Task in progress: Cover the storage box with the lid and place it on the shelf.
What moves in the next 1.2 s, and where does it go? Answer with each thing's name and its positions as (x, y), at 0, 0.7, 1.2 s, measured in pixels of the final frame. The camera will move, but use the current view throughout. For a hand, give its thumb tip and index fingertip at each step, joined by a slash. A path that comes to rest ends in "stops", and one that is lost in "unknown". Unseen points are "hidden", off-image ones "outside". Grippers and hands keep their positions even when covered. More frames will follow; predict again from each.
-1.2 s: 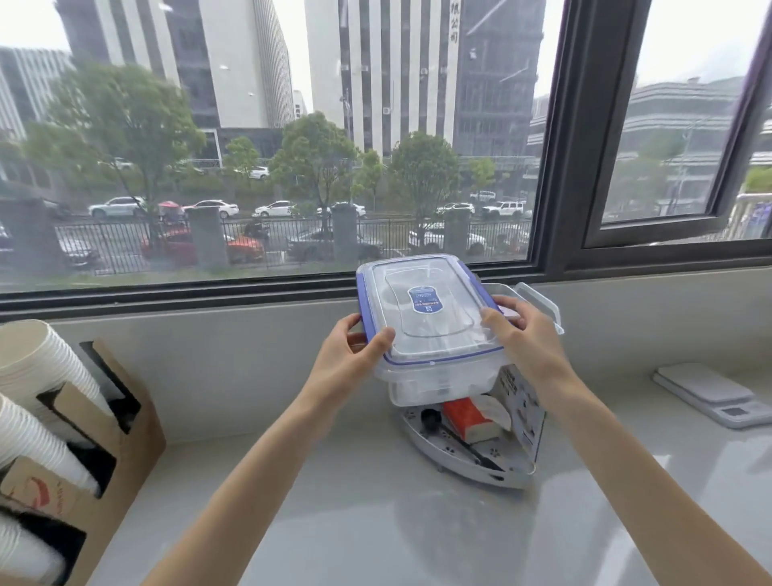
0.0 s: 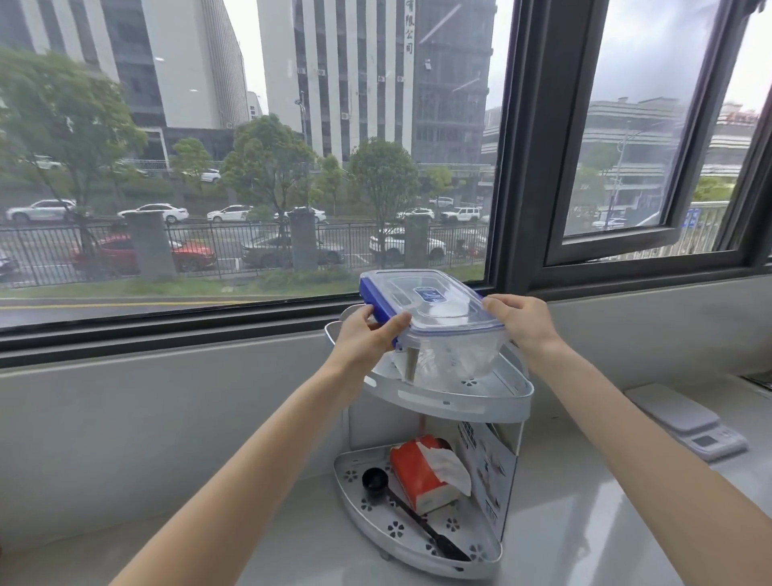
left hand: (410, 317)/(398, 311) (431, 330)/(390, 322) (432, 330)/(383, 317)

